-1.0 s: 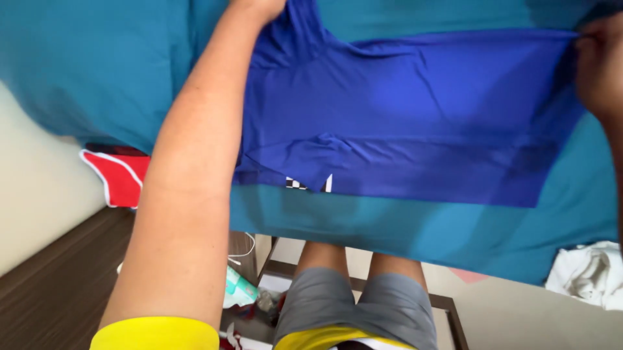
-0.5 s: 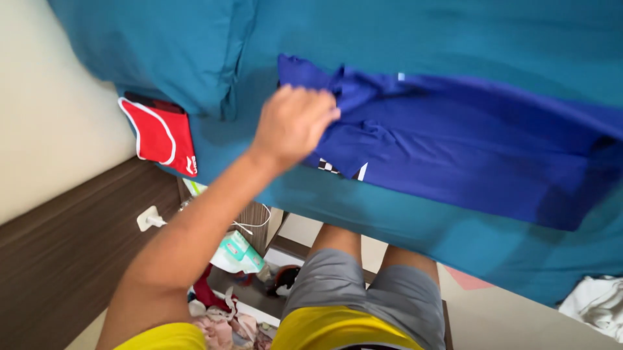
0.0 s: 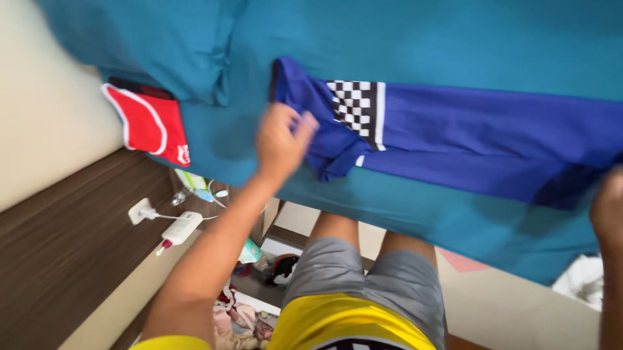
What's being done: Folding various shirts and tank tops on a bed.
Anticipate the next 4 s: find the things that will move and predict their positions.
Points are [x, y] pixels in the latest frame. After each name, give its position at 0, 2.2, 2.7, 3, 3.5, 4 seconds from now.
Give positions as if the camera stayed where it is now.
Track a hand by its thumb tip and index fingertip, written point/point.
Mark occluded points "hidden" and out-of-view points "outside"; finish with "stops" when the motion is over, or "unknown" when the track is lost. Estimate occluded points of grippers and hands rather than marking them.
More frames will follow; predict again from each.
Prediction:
blue T-shirt with checkered stripe: [438, 136] [452, 108] [447, 89] [405, 73] [408, 57] [415, 56]
left hand: [315, 119]/[297, 120] [335, 4]/outside [271, 79]/[252, 71] [280, 130]/[279, 137] [291, 122]/[291, 138] [348, 123]/[331, 84]

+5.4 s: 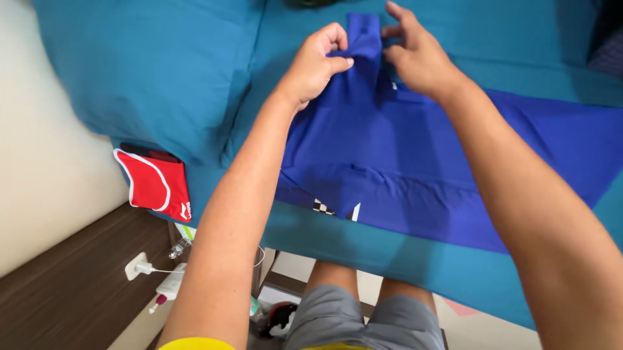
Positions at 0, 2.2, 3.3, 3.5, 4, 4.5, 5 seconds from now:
blue T-shirt with checkered stripe: [414, 156] hidden [422, 157] [429, 167] [416, 172] [416, 170] [417, 159]
right hand: [391, 49]/[390, 9] [411, 50]/[415, 29] [544, 246]/[541, 246] [552, 259]/[548, 260] [535, 263]/[564, 256] [480, 242]/[487, 235] [391, 219]/[394, 212]

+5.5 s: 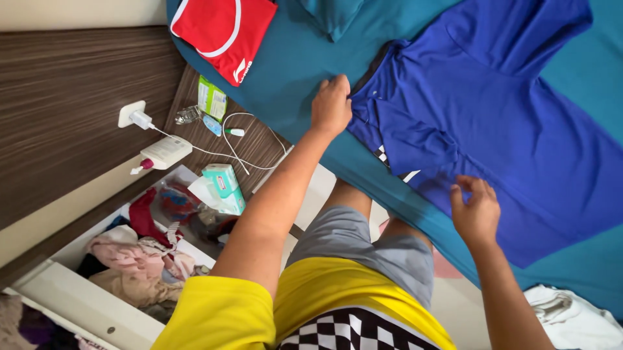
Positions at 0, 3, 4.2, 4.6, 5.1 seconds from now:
blue T-shirt with checkered stripe: [496, 131] [455, 190] [459, 179] [468, 179] [459, 178]
left hand: [349, 99]/[346, 91] [453, 150]/[430, 142] [389, 66]/[389, 66] [405, 70]/[410, 68] [417, 71]/[415, 78]
right hand: [456, 187]/[461, 181] [592, 278]/[594, 273] [402, 178]/[409, 165] [398, 176]/[404, 170] [451, 159]/[446, 164]

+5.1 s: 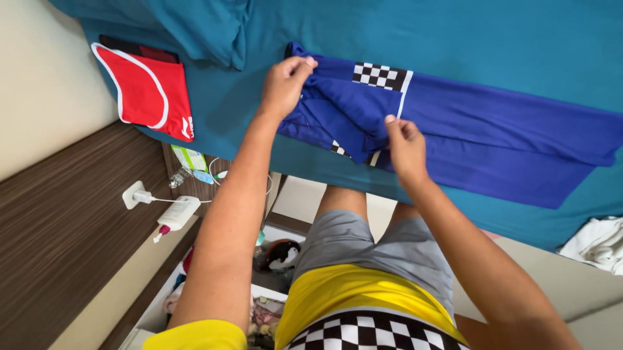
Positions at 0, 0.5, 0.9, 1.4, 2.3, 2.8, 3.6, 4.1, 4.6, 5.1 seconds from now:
blue T-shirt with checkered stripe: [438, 126] [445, 133] [435, 126] [436, 118] [431, 120] [431, 118] [398, 121] [376, 107] [386, 106] [383, 105]
left hand: [308, 57]/[315, 62] [288, 64]/[301, 58] [369, 136]/[368, 99] [374, 144]/[375, 101] [374, 136]/[379, 128] [373, 138]/[375, 122] [336, 124]/[354, 128] [334, 107]/[333, 98] [329, 95]/[312, 88] [337, 108]/[324, 89]
right hand: [390, 119]/[389, 125] [397, 134]/[408, 136] [537, 141]/[544, 146] [585, 132]/[576, 141] [584, 142]/[582, 152] [587, 144]/[588, 150] [473, 161]/[486, 149] [376, 179]/[399, 151] [434, 165]/[459, 153] [437, 121]/[458, 111]

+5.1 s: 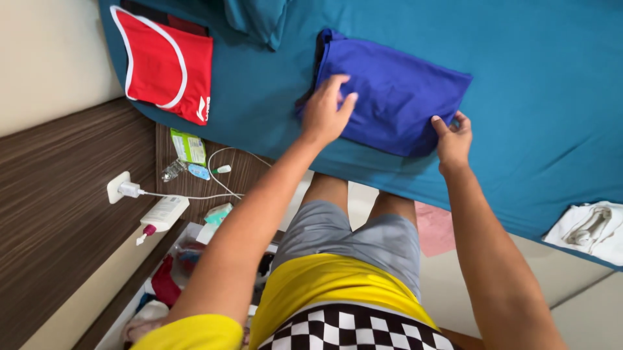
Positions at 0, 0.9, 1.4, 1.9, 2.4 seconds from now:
blue T-shirt with checkered stripe: [389, 95] [354, 86] [313, 94] [324, 167] [332, 243]
left hand: [350, 90]/[339, 70] [331, 68]/[321, 65] [256, 91]/[311, 78] [233, 158]/[301, 134] [292, 248]/[322, 228]
right hand: [434, 116]/[451, 110] [372, 95]/[389, 87] [321, 141]/[301, 118] [388, 166]/[380, 158] [406, 241]/[385, 211]

